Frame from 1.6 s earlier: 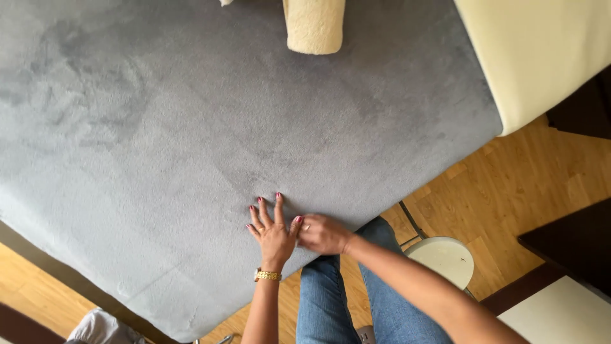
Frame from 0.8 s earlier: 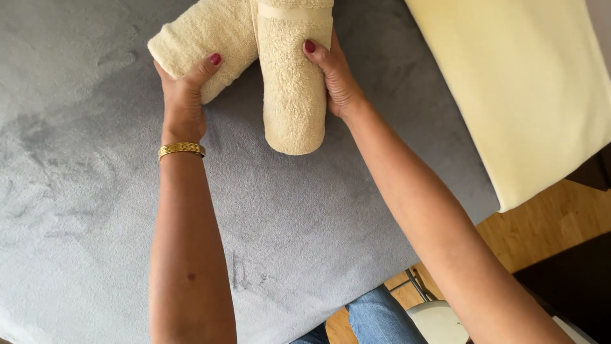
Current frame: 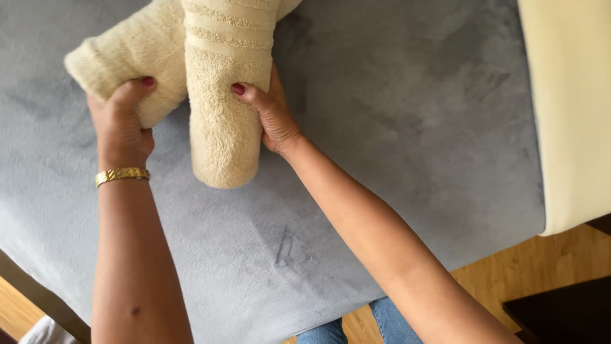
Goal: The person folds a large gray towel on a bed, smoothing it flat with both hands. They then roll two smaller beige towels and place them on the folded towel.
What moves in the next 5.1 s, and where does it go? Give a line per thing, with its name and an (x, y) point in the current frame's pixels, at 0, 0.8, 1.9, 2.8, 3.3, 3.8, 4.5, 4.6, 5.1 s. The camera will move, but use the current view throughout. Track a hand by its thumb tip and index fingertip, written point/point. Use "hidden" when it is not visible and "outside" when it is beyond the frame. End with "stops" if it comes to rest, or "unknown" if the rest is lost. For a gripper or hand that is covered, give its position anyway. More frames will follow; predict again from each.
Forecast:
rolled beige towel: (228, 76) (239, 84) (242, 81) (247, 96) (247, 96) (247, 96) (247, 96) (247, 96) hidden
rolled beige towel: (145, 57) (159, 59) (150, 54) (157, 58) (157, 58) (157, 58) (157, 58) (157, 58) hidden
left hand: (149, 81)/(125, 56) (158, 79)/(105, 61) (145, 105)/(113, 102) (219, 326)/(186, 334) (326, 294)/(303, 273) (256, 321)/(227, 310) (282, 322)/(263, 311) (317, 309)/(303, 294) outside/(200, 327)
right hand: (238, 88)/(244, 51) (235, 84)/(240, 47) (235, 141)/(275, 68) (295, 318)/(279, 295) (437, 238)/(471, 221) outside/(302, 315) (410, 325)/(414, 294) (411, 310)/(419, 280) (302, 284)/(320, 270)

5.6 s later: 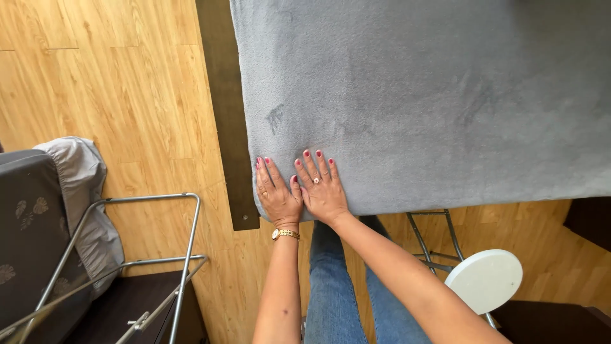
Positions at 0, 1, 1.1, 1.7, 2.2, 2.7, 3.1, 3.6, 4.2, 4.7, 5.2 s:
left hand: (294, 177)/(270, 159) (292, 168)/(262, 155) (290, 168)/(258, 154) (290, 166)/(261, 153) (294, 168)/(261, 153) (283, 191)/(260, 176) (283, 196)/(261, 184) (276, 209)/(255, 200) (232, 73)/(243, 28) (239, 45)/(231, 23) (235, 25)/(221, 24)
right hand: (301, 188)/(295, 162) (393, 174)/(406, 149) (400, 157)/(427, 134) (249, 66)/(238, 31) (249, 70)/(240, 41) (269, 178)/(253, 164) (481, 163)/(520, 152) (287, 225)/(290, 196) (305, 195)/(335, 172) (299, 192)/(332, 168) (295, 192)/(326, 168)

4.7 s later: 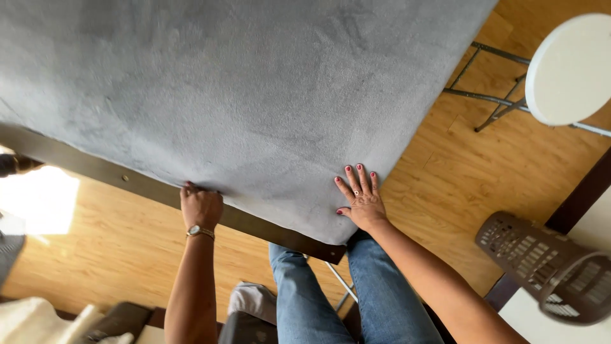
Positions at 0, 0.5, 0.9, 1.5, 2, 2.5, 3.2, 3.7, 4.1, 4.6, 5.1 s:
left hand: (219, 197)/(204, 193) (205, 195)/(202, 202) (176, 187)/(174, 183) (170, 191)/(168, 187) (193, 191)/(179, 189) (180, 186)/(177, 183) (253, 234)/(247, 217) (206, 205)/(179, 185) (185, 201)/(180, 190) (116, 179)/(111, 162) (124, 171)/(118, 165)
right hand: (340, 212)/(336, 178) (340, 211)/(336, 179) (323, 237)/(320, 209) (263, 243)/(271, 223) (261, 236)/(269, 229) (283, 246)/(291, 229) (309, 259)/(323, 237) (274, 257)/(269, 245) (184, 213)/(188, 197) (175, 202)/(192, 193) (153, 206)/(156, 184)

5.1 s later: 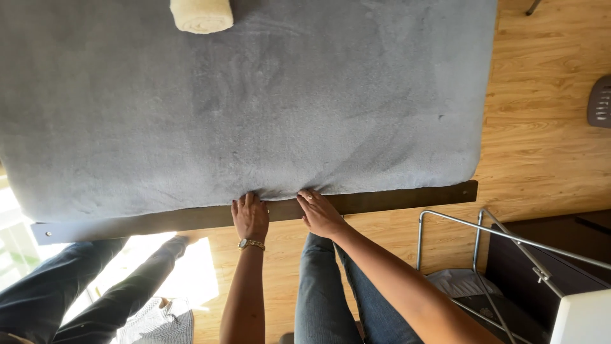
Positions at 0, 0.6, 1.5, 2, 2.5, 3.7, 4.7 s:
left hand: (265, 204)/(258, 202) (231, 209)/(232, 205) (222, 222)/(221, 204) (226, 227)/(221, 203) (280, 218)/(271, 196) (220, 218)/(191, 200) (225, 233)/(195, 200)
right hand: (304, 217)/(298, 199) (282, 212)/(286, 202) (221, 217)/(221, 205) (267, 207)/(264, 198) (289, 186)/(287, 177) (221, 202)/(207, 175) (228, 146)/(216, 120)

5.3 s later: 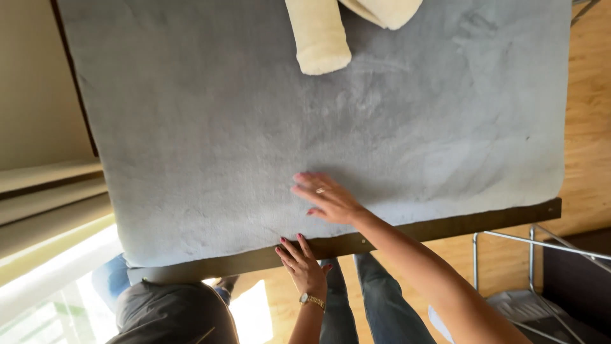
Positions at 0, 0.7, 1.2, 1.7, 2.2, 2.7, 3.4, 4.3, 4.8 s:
left hand: (330, 265)/(298, 235) (309, 243)/(288, 224) (306, 244)/(285, 229) (308, 247)/(289, 230) (193, 324)/(194, 320) outside outside outside (163, 227)/(127, 232)
right hand: (308, 210)/(294, 187) (338, 229)/(332, 206) (334, 236)/(327, 213) (325, 202)/(318, 184) (301, 233)/(286, 218) (320, 233)/(303, 224) (316, 225)/(305, 223) (323, 247)/(306, 225) (299, 254)/(271, 246)

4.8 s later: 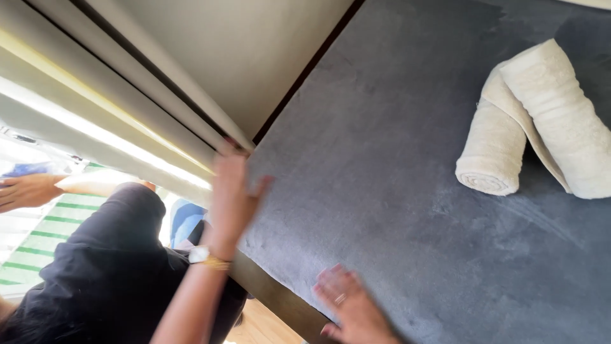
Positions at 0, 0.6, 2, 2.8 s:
left hand: (270, 177)/(252, 157) (290, 205)/(268, 184) (336, 210)/(328, 181) (228, 177)/(230, 194)
right hand: (326, 329)/(315, 284) (448, 254)/(484, 223) (412, 268)/(409, 251) (292, 311)/(282, 265)

